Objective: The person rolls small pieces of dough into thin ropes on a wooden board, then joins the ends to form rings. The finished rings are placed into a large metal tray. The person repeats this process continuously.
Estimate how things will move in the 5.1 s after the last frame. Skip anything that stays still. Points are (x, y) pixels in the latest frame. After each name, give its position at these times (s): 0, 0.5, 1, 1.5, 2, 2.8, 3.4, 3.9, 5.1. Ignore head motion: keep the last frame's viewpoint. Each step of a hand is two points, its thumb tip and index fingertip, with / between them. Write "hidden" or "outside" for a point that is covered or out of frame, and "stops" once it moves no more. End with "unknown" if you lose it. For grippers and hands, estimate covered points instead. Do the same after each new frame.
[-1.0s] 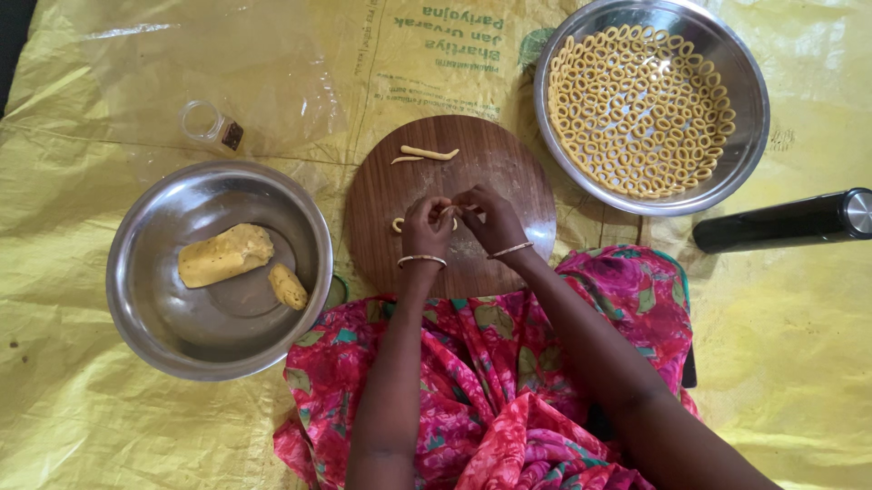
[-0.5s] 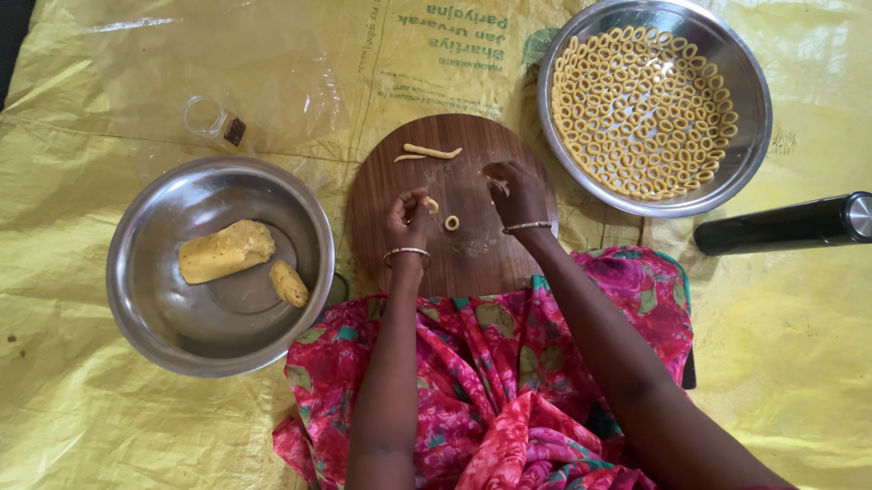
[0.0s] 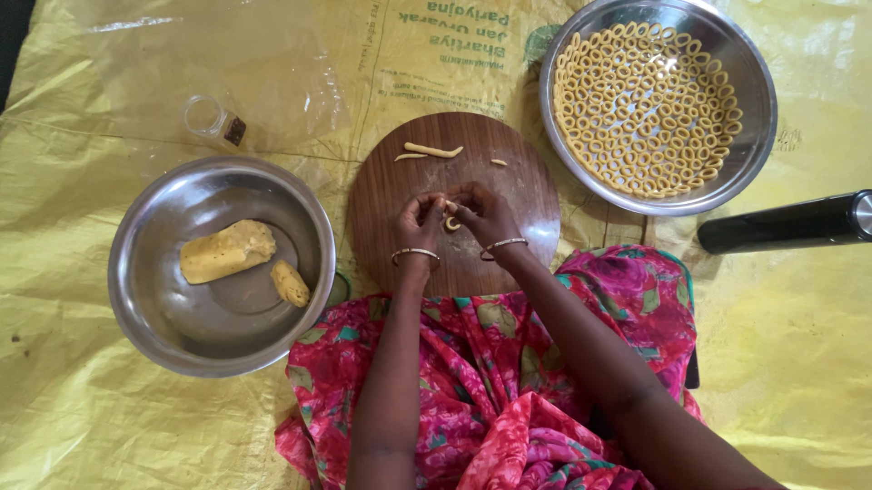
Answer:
yellow dough ring: (451, 207) (451, 205) (454, 204) (455, 213) (458, 212) (499, 182) (569, 138) (564, 139) hidden
left hand: (440, 201)/(440, 197) (438, 198)/(443, 195) (441, 201)/(443, 196) (449, 210)/(447, 199) (447, 211)/(447, 199) (463, 212)/(457, 200) (502, 213)/(516, 176) stops
right hand: (452, 207)/(452, 193) (460, 201)/(461, 187) (460, 203)/(462, 186) (458, 212)/(458, 189) (468, 212)/(463, 184) (509, 186)/(510, 183) (560, 136)/(565, 132) (561, 136)/(560, 132) (564, 143)/(561, 134)

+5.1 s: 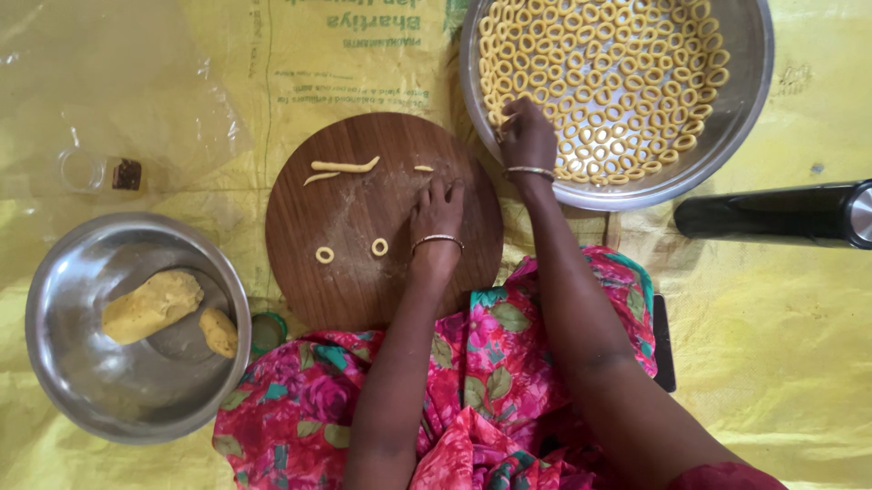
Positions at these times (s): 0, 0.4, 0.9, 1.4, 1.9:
yellow dough ring: (380, 246) (380, 246) (378, 229) (404, 172) (503, 144)
left hand: (448, 223)/(459, 179) (363, 227)/(362, 220) (375, 229)/(366, 225) (398, 174)/(390, 166) (407, 177)/(402, 169)
right hand: (515, 122)/(509, 111) (468, 140)/(456, 132) (432, 183)/(420, 170) (416, 170)/(409, 169) (499, 141)/(505, 137)

